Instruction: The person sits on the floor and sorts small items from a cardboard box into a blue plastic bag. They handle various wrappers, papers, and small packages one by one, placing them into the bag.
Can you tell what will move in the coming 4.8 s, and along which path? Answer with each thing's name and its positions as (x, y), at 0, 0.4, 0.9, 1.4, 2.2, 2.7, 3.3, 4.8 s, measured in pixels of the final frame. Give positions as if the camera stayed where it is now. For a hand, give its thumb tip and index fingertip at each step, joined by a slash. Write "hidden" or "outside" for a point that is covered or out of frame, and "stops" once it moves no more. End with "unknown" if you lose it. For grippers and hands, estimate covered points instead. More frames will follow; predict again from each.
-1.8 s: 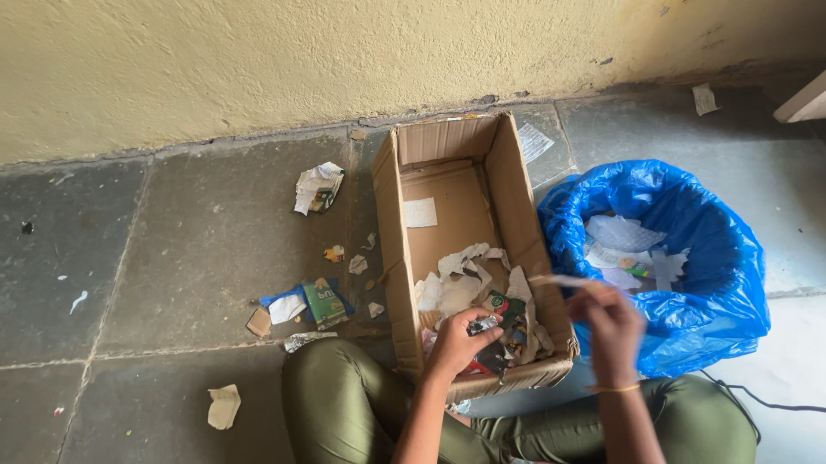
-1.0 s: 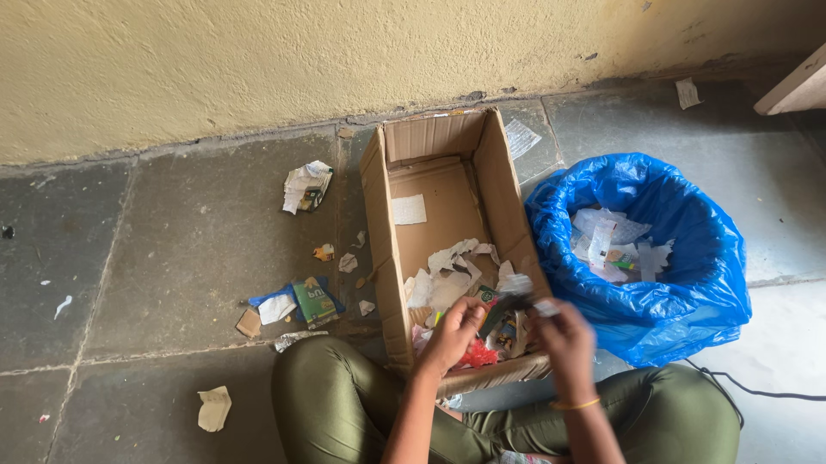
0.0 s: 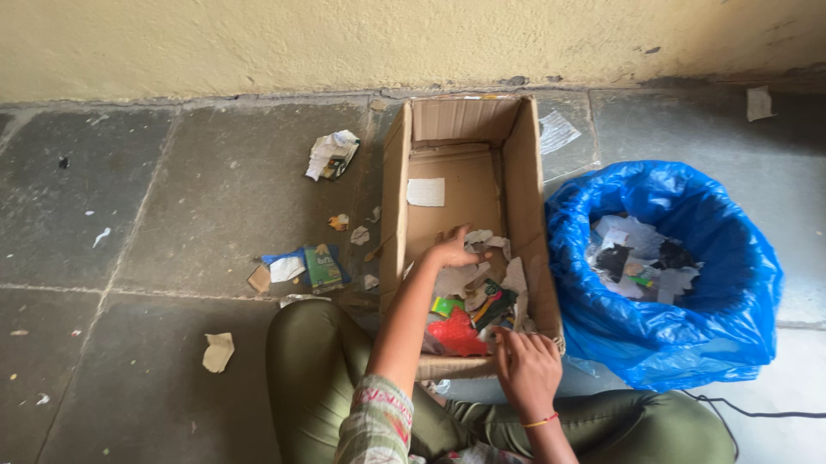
crumpled pale paper piece: hidden hidden (504, 318) (555, 275) (629, 271) hidden hidden hidden
red patterned wrapper: (456, 335) (456, 335) (459, 362) (458, 360) (462, 335) (702, 242) (594, 275) (594, 275)
dark green wrapper: (490, 305) (492, 307) (494, 308) (481, 304) (447, 276) (437, 277) (461, 288) (643, 249)
bright green snack packet: (445, 305) hidden hidden hidden (440, 338) (438, 339) (444, 346) (445, 347)
flat white paper piece: hidden hidden hidden hidden hidden (458, 305) (476, 321) (468, 311)
left hand: (494, 258)/(468, 219) (469, 345)/(476, 326) (491, 330)/(481, 294) (482, 316)/(470, 284) (460, 287)/(450, 278) (452, 286)/(446, 275) (473, 303)/(464, 290) (473, 307)/(465, 295)
right hand: (501, 337)/(498, 330) (498, 337)/(502, 335) (496, 331)/(515, 302) (595, 300)/(600, 296) (480, 342)/(485, 326) (710, 263)/(712, 248) (503, 307)/(533, 276) (680, 257)/(693, 245)

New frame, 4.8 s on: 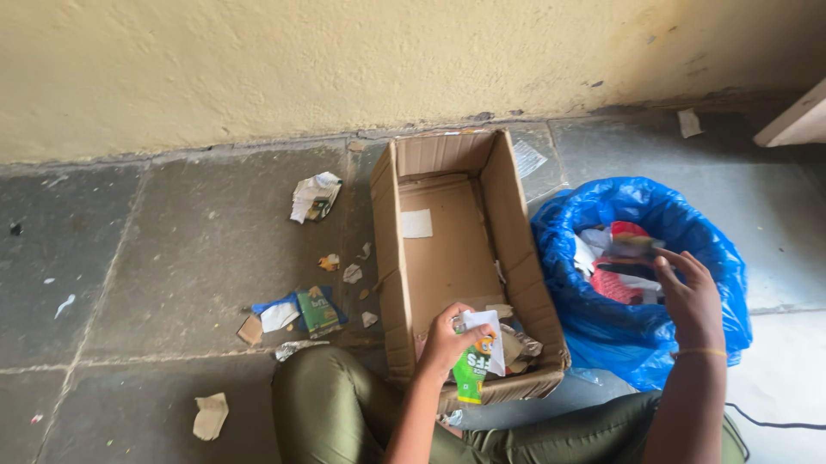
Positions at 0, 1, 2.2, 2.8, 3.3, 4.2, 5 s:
dark green wrapper: (632, 254) (638, 282) (638, 282) hidden hidden hidden hidden
bright green snack packet: (470, 371) (502, 336) (641, 263) stops
flat white paper piece: (485, 333) (459, 307) (508, 334) (611, 274) (611, 274) hidden hidden
crumpled white wrapper: hidden hidden (460, 361) (466, 357) (471, 351) (612, 279) (612, 279)
crinkled clear and silver wrapper: hidden hidden (461, 318) (468, 325) (464, 315) (459, 315) (507, 311)
left hand: (489, 329)/(478, 318) (447, 297)/(442, 294) (470, 319)/(473, 315) (486, 334)/(474, 315) (475, 322)/(464, 306) (469, 319)/(456, 305) (480, 322)/(480, 311)
right hand: (667, 256)/(675, 245) (520, 342)/(520, 322) (531, 347)/(528, 333) (608, 308)/(626, 287) (487, 355)/(486, 343) (540, 311)/(555, 277) (552, 314)/(548, 297)

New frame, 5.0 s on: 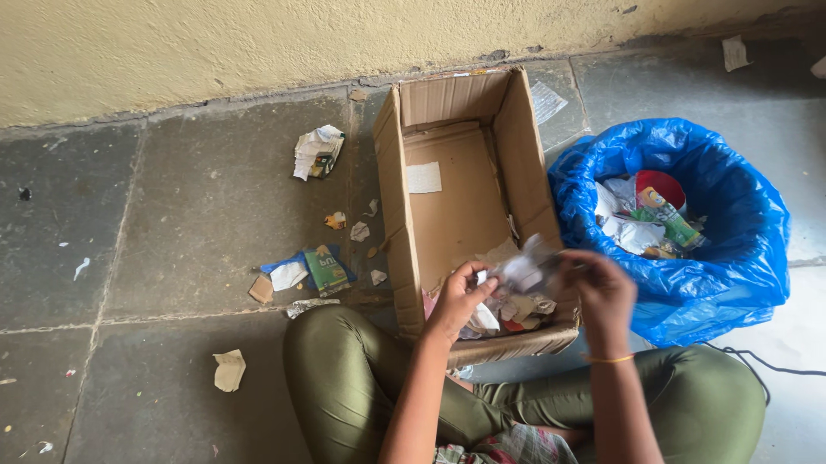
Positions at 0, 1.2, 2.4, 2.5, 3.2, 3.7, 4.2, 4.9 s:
crinkled clear and silver wrapper: (523, 272) (646, 226) hidden hidden hidden hidden hidden hidden
crumpled white paper scrap: (483, 316) (592, 233) (640, 217) stops
small white paper scrap: hidden hidden hidden hidden hidden hidden (527, 308) (628, 282)
left hand: (493, 284)/(494, 272) (482, 268)/(501, 274) (509, 304)/(511, 294) (515, 311)/(508, 294) (496, 308)/(482, 264) (498, 334)/(526, 281) (522, 321)/(524, 303) (524, 309)/(516, 300)
right hand: (571, 275)/(568, 257) (594, 251)/(619, 228) (523, 307)/(524, 297) (560, 293)/(557, 282) (543, 322)/(533, 310) (542, 322)/(532, 309) (540, 320)/(553, 290) (640, 284)/(648, 277)

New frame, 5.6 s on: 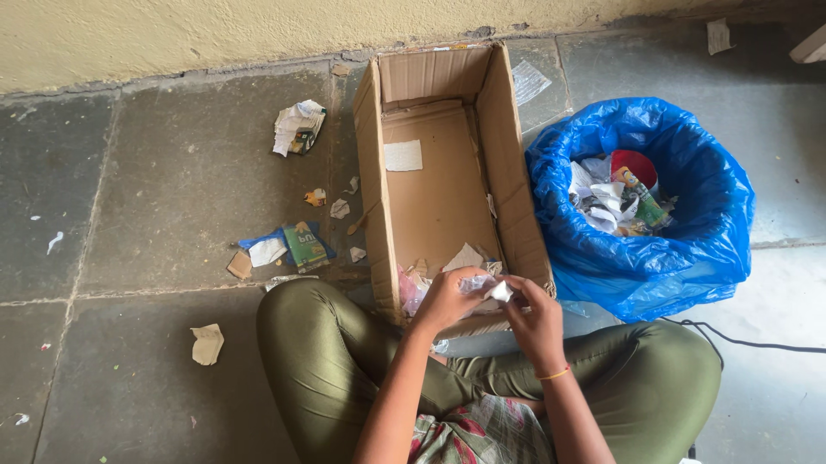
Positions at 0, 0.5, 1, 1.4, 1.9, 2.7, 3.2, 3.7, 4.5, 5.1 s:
printed paper scrap: (499, 291) (622, 159) stops
folded white paper scrap: hidden (472, 273) (462, 263) (535, 265) (538, 256) (622, 213) (622, 213) hidden hidden hidden
bubble wrap piece: (474, 285) (477, 285) (472, 289) (499, 268) (482, 284) (463, 272) (468, 273) (479, 276) (627, 208) (627, 208)
translucent plastic scrap: hidden hidden hidden hidden hidden (494, 290) (598, 255) (609, 187) (609, 187) hidden
left hand: (494, 288)/(490, 278) (493, 281)/(487, 265) (473, 267)/(472, 248) (468, 266)/(469, 262) (476, 279)/(475, 265) (481, 275)/(478, 276) (464, 259)/(465, 256) (485, 278)/(493, 277) (482, 280)/(478, 270) (443, 311)/(465, 257)
right hand: (508, 300)/(502, 277) (600, 241)/(636, 218) (480, 297)/(485, 280) (547, 266)/(550, 258) (560, 256)/(566, 244) (481, 295)/(488, 272) (601, 253)/(606, 240) (485, 299)/(496, 263) (580, 240)/(629, 204) (506, 301)/(506, 283)

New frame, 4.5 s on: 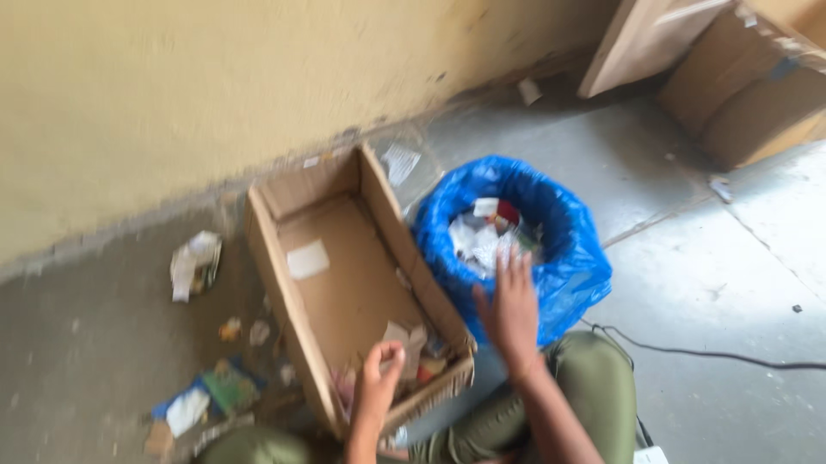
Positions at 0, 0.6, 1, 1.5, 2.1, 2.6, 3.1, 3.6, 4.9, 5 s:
left hand: (405, 357)/(400, 348) (384, 399)/(392, 335) (406, 389)/(404, 364) (412, 380)/(407, 378) (398, 378)/(397, 364) (403, 385)/(398, 357) (399, 385)/(406, 370) (397, 373)/(399, 364) (398, 369)/(399, 351) (394, 372)/(399, 351)
right hand: (469, 296)/(494, 256) (426, 372)/(421, 356) (430, 374)/(422, 356) (427, 372)/(417, 356) (413, 386)/(411, 355) (417, 385)/(415, 370) (420, 385)/(418, 372) (468, 323)/(468, 312) (403, 398)/(405, 361) (400, 395)/(397, 361)

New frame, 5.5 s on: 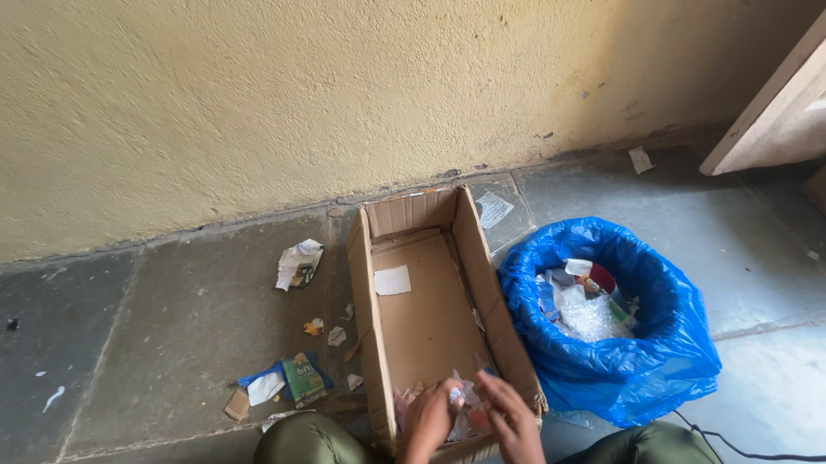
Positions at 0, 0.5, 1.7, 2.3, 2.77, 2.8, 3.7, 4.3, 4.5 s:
translucent white plastic piece: (461, 394) (460, 399) (474, 357) (577, 317) stops
clear plastic pouch: hidden hidden hidden hidden hidden hidden (474, 385) (472, 406) (470, 401)
creased white paper: hidden hidden hidden hidden (467, 409) (468, 410) (437, 381) (446, 394) (445, 394)
left hand: (455, 400)/(457, 387) (461, 405)/(459, 367) (474, 410)/(469, 415) (432, 419)/(443, 390) (456, 426)/(458, 419) (462, 426)/(464, 417) (426, 366)/(430, 375) (458, 398)/(443, 389) (460, 394)/(444, 381)
right hand: (487, 408)/(481, 377) (473, 412)/(472, 387) (550, 344)/(556, 350) (480, 421)/(477, 405) (478, 414)/(476, 399) (476, 415)/(476, 398) (505, 394)/(498, 394) (489, 407)/(490, 396) (491, 406)/(491, 397)

